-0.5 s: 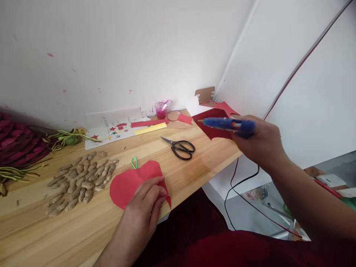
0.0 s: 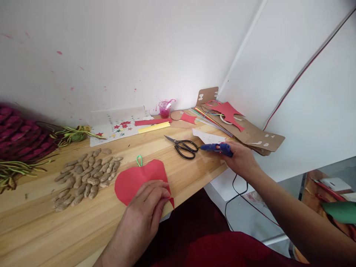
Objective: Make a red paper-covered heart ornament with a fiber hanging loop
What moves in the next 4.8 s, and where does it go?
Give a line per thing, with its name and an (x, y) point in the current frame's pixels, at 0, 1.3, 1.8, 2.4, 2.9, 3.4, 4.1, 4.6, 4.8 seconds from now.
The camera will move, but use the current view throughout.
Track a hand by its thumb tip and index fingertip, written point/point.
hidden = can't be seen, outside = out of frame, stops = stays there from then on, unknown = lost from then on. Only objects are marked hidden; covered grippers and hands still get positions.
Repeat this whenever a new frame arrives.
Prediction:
blue hot glue gun: (219, 149) (173, 151) (169, 152) (169, 153) (170, 151) (169, 153) (173, 150) (173, 149) (173, 145)
small red paper sliver: (172, 202) (164, 202) (165, 204) (165, 204) (166, 205) (166, 204) (166, 204) (165, 203) (162, 196)
left hand: (163, 198)/(170, 198) (152, 201)/(163, 191) (155, 198)/(164, 192) (156, 198)/(163, 192) (157, 199)/(163, 192) (156, 198)/(163, 192) (155, 199)/(163, 193) (155, 198)/(163, 192) (153, 192)/(161, 190)
right hand: (223, 152)/(217, 149) (167, 161)/(177, 168) (164, 161)/(175, 167) (165, 162)/(176, 166) (165, 161)/(177, 165) (165, 163)/(176, 164) (168, 159)/(181, 162) (169, 158)/(180, 161) (168, 153)/(177, 158)

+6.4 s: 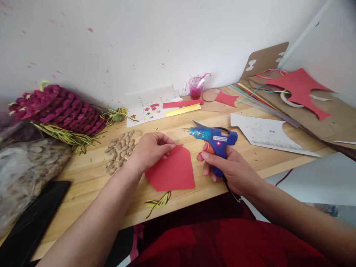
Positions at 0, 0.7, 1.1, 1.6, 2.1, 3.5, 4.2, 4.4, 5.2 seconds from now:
blue hot glue gun: (217, 139) (209, 143) (207, 144) (206, 145) (206, 145) (208, 145) (208, 145) (210, 144) (212, 144)
left hand: (177, 146)/(173, 146) (176, 146)/(174, 146) (176, 149)/(175, 148) (168, 149)/(173, 145) (174, 162)/(179, 150) (173, 165)/(181, 144) (178, 164)/(187, 144) (177, 164)/(183, 145) (156, 171)/(156, 151)
right hand: (201, 153)/(205, 151) (195, 156)/(196, 154) (193, 156)/(193, 155) (193, 157)/(192, 155) (193, 157)/(190, 149) (195, 156)/(194, 154) (194, 155)/(197, 154) (195, 155)/(198, 152) (195, 154)/(199, 152)

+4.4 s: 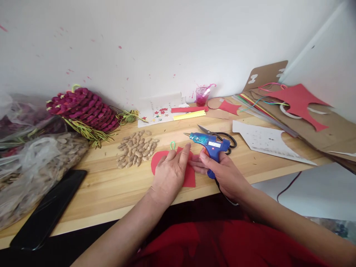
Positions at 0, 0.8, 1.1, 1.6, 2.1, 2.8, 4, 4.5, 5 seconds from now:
blue hot glue gun: (212, 145) (214, 144) (214, 144) (218, 141) (220, 163) (218, 157) (200, 155) (195, 152) (191, 154)
red paper heart ornament with green loop: (175, 168) (176, 168) (173, 168) (180, 162) (176, 166) (173, 175) (179, 183) (178, 184) (177, 186)
left hand: (181, 162)/(187, 144) (162, 166)/(164, 149) (151, 174)/(142, 157) (164, 181)/(159, 155) (170, 165)/(168, 139) (165, 152)/(173, 150) (167, 183)/(174, 177) (168, 186)/(177, 176) (166, 187)/(174, 179)
right hand: (198, 153)/(201, 152) (199, 152)/(202, 151) (200, 153)/(202, 152) (205, 149)/(205, 147) (210, 178)/(204, 173) (208, 168)/(203, 164) (195, 164)/(208, 174) (190, 159)/(194, 170) (188, 164)/(198, 174)

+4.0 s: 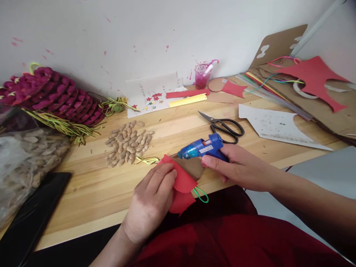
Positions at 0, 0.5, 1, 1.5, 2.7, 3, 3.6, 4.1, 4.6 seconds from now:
blue hot glue gun: (206, 148) (199, 145) (195, 148) (189, 152) (186, 151) (190, 152) (186, 150) (192, 151) (199, 154)
right hand: (201, 159)/(215, 169) (195, 155)/(199, 165) (193, 161)/(204, 170) (188, 163)/(202, 170) (185, 163)/(197, 169) (189, 163)/(198, 168) (186, 162)/(194, 168) (192, 163)/(202, 169) (198, 166)/(209, 171)

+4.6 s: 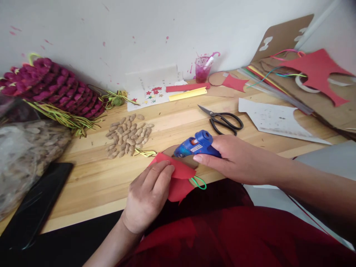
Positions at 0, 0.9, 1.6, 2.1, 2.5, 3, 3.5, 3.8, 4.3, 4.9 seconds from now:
blue hot glue gun: (197, 145) (207, 149) (222, 156) (228, 159) (230, 159) (243, 134) (235, 137) stops
left hand: (164, 175)/(173, 167) (160, 175)/(171, 167) (163, 174)/(171, 166) (160, 174)/(169, 167) (163, 173)/(171, 166) (175, 177)/(179, 161) (175, 176)/(177, 159) (188, 189)/(189, 161) (188, 192)/(196, 167) (184, 190)/(181, 159)
right hand: (196, 156)/(207, 162) (205, 159)/(217, 166) (220, 166)/(228, 171) (226, 171)/(232, 174) (227, 170)/(233, 173) (239, 140)/(231, 155) (231, 141)/(224, 159) (228, 141)/(224, 156) (229, 143)/(222, 153) (229, 143)/(221, 154)

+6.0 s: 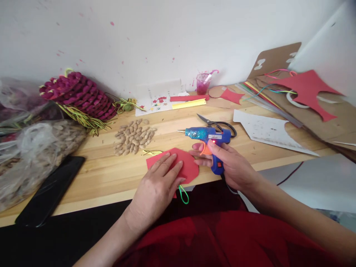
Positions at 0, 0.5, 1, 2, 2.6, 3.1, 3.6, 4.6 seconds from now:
blue hot glue gun: (214, 137) (211, 138) (201, 148) (197, 149) (194, 148) (198, 150) (194, 145) (205, 154)
left hand: (181, 178)/(183, 163) (173, 172)/(184, 153) (173, 175)/(178, 169) (171, 173)/(177, 170) stops
right hand: (207, 142)/(201, 146) (205, 142)/(196, 148) (196, 156)/(211, 171) (192, 157)/(206, 165) (191, 156)/(205, 165) (194, 158)/(206, 166) (190, 153)/(204, 164) (200, 163)/(217, 175)

